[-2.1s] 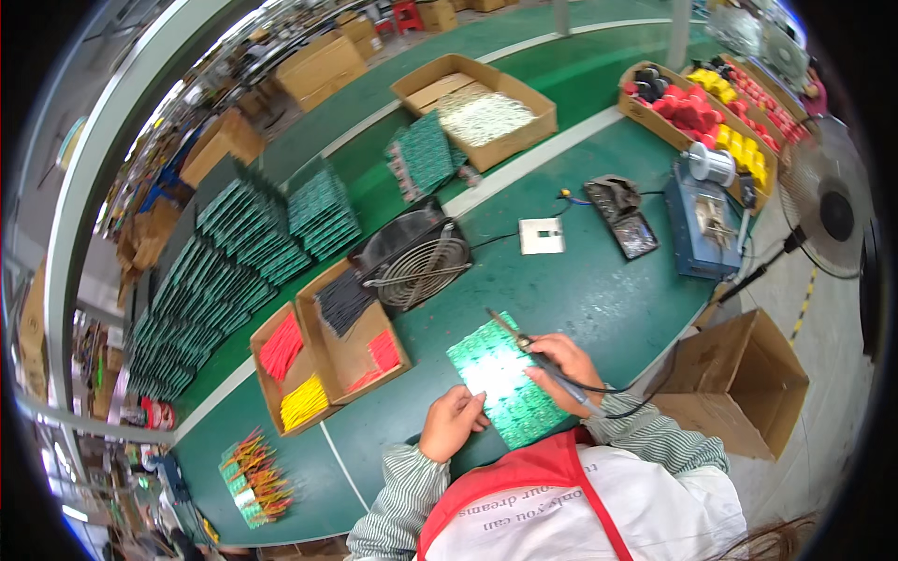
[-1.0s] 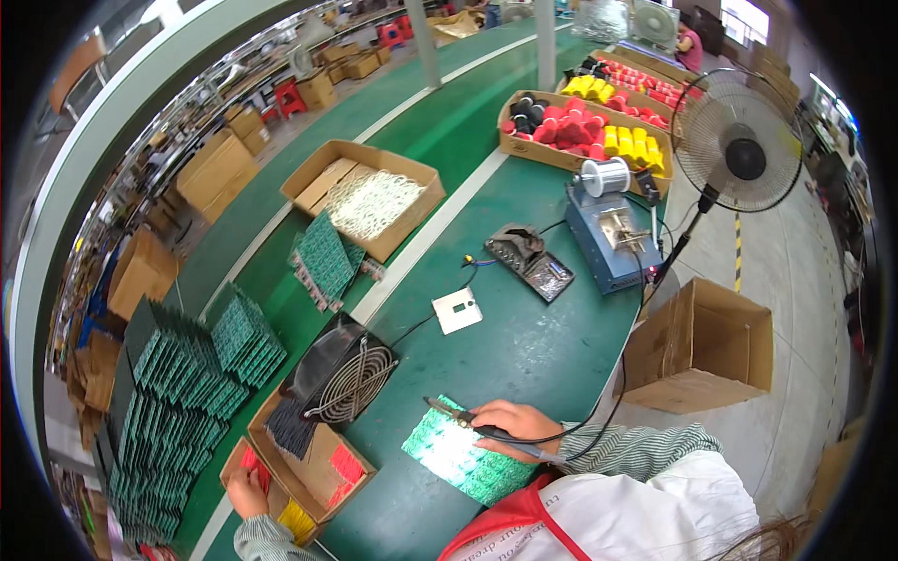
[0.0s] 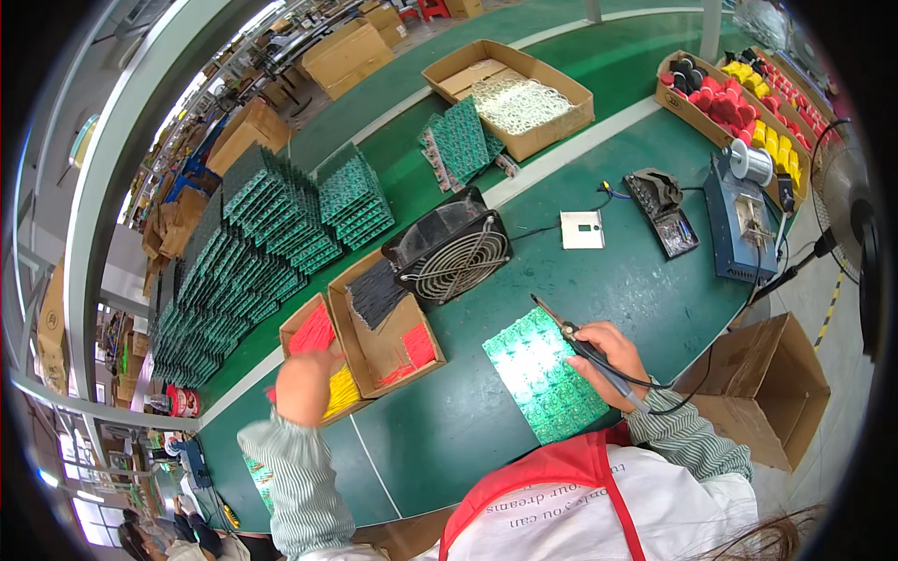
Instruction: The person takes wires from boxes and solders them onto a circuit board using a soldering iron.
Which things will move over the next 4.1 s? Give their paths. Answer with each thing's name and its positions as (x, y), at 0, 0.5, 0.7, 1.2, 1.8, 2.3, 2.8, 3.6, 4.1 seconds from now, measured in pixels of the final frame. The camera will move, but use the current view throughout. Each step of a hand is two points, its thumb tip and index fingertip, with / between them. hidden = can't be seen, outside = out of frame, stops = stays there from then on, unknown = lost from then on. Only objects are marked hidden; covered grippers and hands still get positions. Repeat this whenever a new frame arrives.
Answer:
soldering iron: (592, 356) (614, 357) (616, 352) (611, 348) (601, 363) (594, 359) (593, 358) (612, 351) (607, 351)
bunch of red wires: (297, 381) (402, 408) (458, 363) (484, 352) (476, 364) (482, 362) (484, 363) (468, 346) (501, 350)
left hand: (323, 367)/(323, 368) (414, 407)/(411, 405) (468, 368)/(464, 367) (492, 352)/(488, 349) (490, 366)/(483, 365) (494, 363)/(487, 363) (497, 363)/(488, 363) (477, 348)/(472, 344) (512, 352)/(504, 349)
right hand: (571, 362)/(580, 334) (588, 361)/(595, 338) (592, 360)/(597, 338) (589, 356)/(594, 339) (578, 374)/(583, 358) (568, 366)/(574, 354) (567, 364)/(573, 354) (586, 357)/(592, 347) (581, 355)/(589, 344)

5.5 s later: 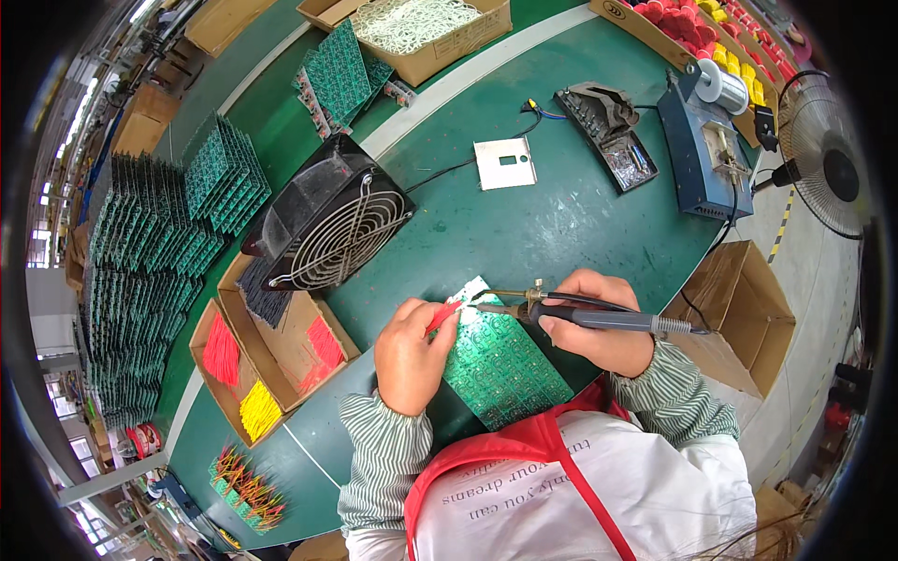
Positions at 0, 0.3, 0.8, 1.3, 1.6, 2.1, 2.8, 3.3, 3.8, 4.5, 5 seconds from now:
soldering iron: (579, 317) (587, 318) (602, 310) (601, 306) (601, 306) (601, 307) (602, 308) (607, 308) (602, 340) (562, 362) (575, 360)
bunch of red wires: (441, 317) (441, 317) (423, 312) (457, 300) (456, 300) (457, 301) (456, 303) (454, 303) (408, 364) (424, 366) (401, 370)
left hand: (454, 318)/(444, 315) (454, 317)/(445, 312) (424, 315)/(417, 308) (469, 302)/(457, 300) (470, 301)/(460, 300) (470, 301)/(461, 300) (470, 306)/(460, 302) (467, 307)/(457, 301) (410, 363)/(404, 356) (440, 371)/(430, 363) (402, 368)/(398, 364)
right hand: (546, 325)/(555, 307) (550, 324)/(559, 306) (567, 318)/(576, 300) stops

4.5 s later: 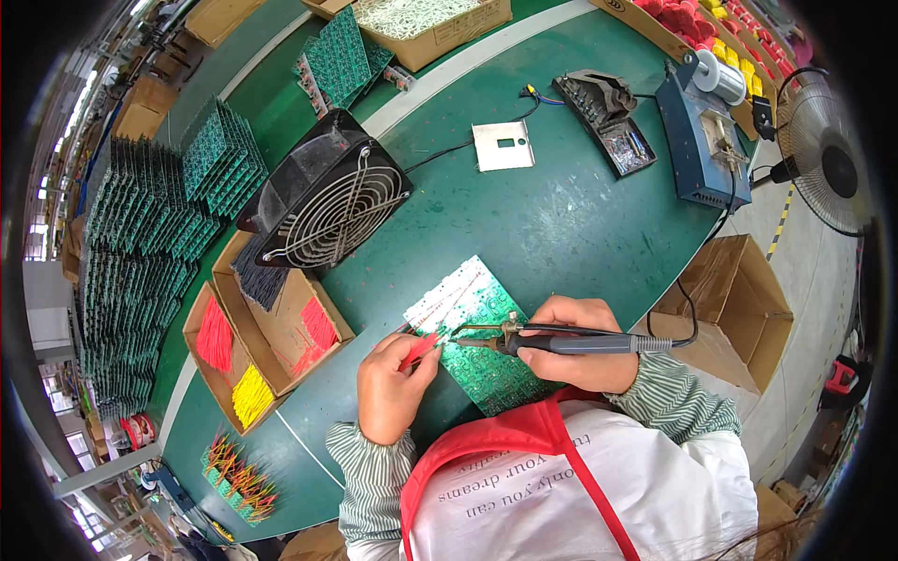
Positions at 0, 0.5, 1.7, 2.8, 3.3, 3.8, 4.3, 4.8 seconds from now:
soldering iron: (561, 344) (575, 341) (579, 335) (581, 333) (594, 327) (600, 323) (607, 318) (625, 314)
bunch of red wires: (420, 349) (395, 352) (435, 340) (436, 332) (431, 332) (460, 321) (460, 319) (464, 312)
left hand: (436, 354)/(425, 346) (397, 351)/(392, 346) (449, 341)/(439, 337) (446, 339)/(433, 330) (445, 337)/(434, 329) (469, 326)/(462, 319) (468, 326)/(460, 318) (465, 314)/(459, 303)
right hand: (526, 356)/(535, 339) (540, 351)/(550, 337) (547, 342)/(559, 329) (547, 343)/(558, 327) (560, 334)/(570, 318) (569, 330)/(578, 314) (575, 324)/(584, 309) (591, 320)/(598, 304)

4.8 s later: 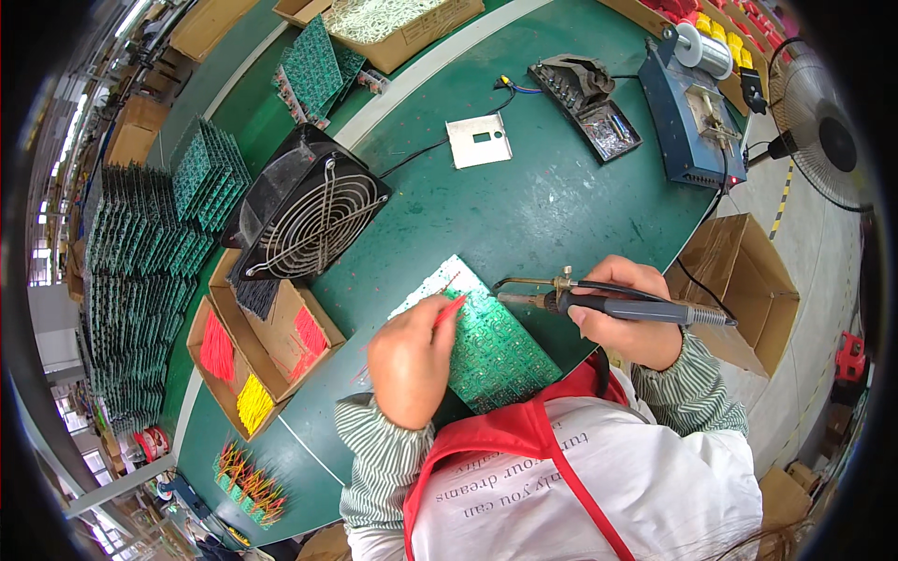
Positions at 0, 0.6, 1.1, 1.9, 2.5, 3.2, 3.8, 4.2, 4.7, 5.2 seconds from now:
soldering iron: (610, 307) (603, 303) (618, 317) (565, 367) (583, 357) (590, 354) (590, 352) (608, 346) (605, 343) (613, 339)
bunch of red wires: (448, 311) (461, 303) (415, 321) (428, 375) (344, 371) (445, 363) (447, 361) (427, 354) (465, 344) (457, 348)
left hand: (448, 314)/(441, 303) (472, 307)/(461, 304) (411, 329)/(406, 324) (443, 376)/(434, 371) (358, 374)/(353, 368) (460, 361)/(450, 361) (460, 363)/(451, 362) (423, 357)/(417, 351) (474, 349)/(465, 344) (458, 349)/(450, 344)
right hand: (574, 315)/(582, 298) (569, 311)/(577, 294) (581, 326)/(590, 310) (533, 380)/(544, 362) (551, 368)/(562, 352) (557, 364)/(569, 349) (558, 364)/(569, 346) (576, 355)/(584, 340) (573, 352)/(583, 336) (583, 347)/(593, 331)

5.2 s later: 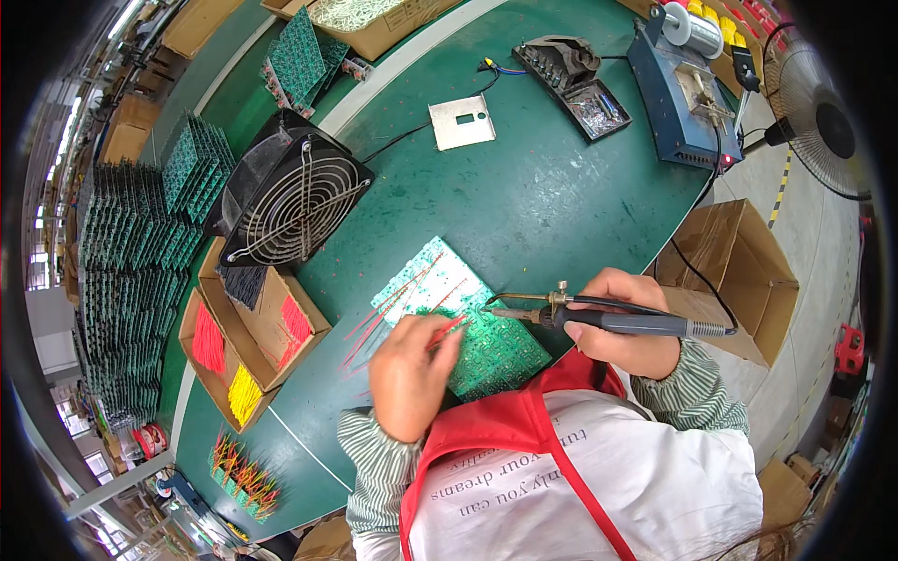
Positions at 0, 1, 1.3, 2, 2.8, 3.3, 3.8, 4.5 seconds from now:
soldering iron: (605, 321) (599, 325) (608, 321) (622, 314) (623, 312) (615, 342) (580, 373) (585, 370)
bunch of red wires: (443, 332) (454, 323) (452, 323) (469, 316) (469, 315) (373, 379) (429, 386) (429, 387)
left hand: (444, 333)/(436, 328) (463, 330)/(453, 326) (461, 331)/(453, 325) (478, 316)/(469, 313) (476, 317)/(467, 314) (382, 374)/(375, 373) (447, 383)/(438, 380) (434, 384)/(426, 383)
right hand: (573, 330)/(584, 313) (565, 336)/(576, 318) (572, 330)/(586, 313) (589, 323)/(598, 307) (590, 320)/(598, 304) (581, 353)/(592, 335) (547, 387)/(556, 370) (550, 384)/(561, 366)

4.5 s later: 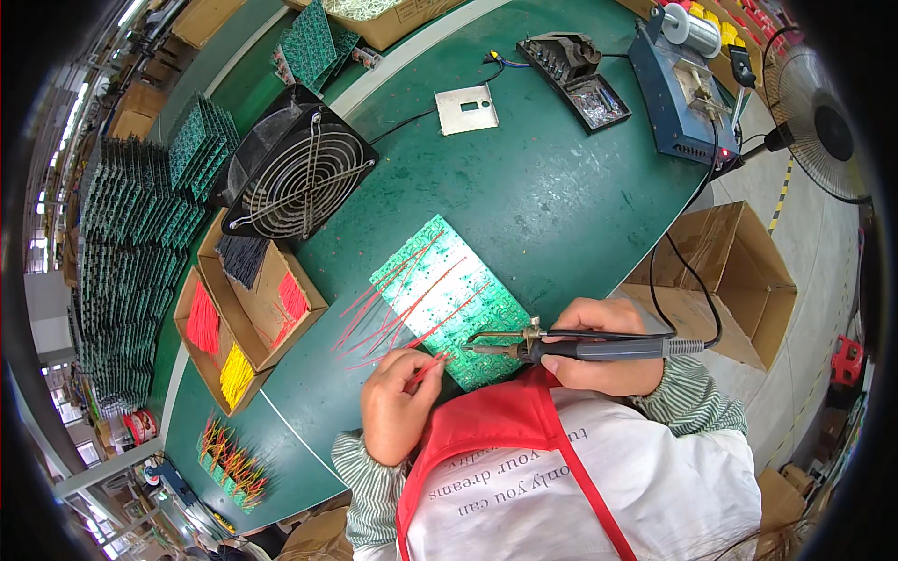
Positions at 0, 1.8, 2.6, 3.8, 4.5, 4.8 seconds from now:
soldering iron: (584, 349) (620, 333) (629, 331) (640, 317) (550, 355) (534, 338)
bunch of red wires: (425, 369) (467, 339) (449, 336) (487, 324) (304, 394) (309, 378)
left hand: (430, 366)/(423, 365) (473, 340)/(464, 338) (455, 335)/(448, 332) (496, 323)/(487, 321) (312, 410)/(313, 406) (322, 395)/(322, 394)
right hand: (549, 363)/(560, 346) (587, 342)/(598, 329) (596, 339)/(605, 322) (609, 324)/(616, 308) (527, 377)/(532, 339) (506, 357)/(511, 316)

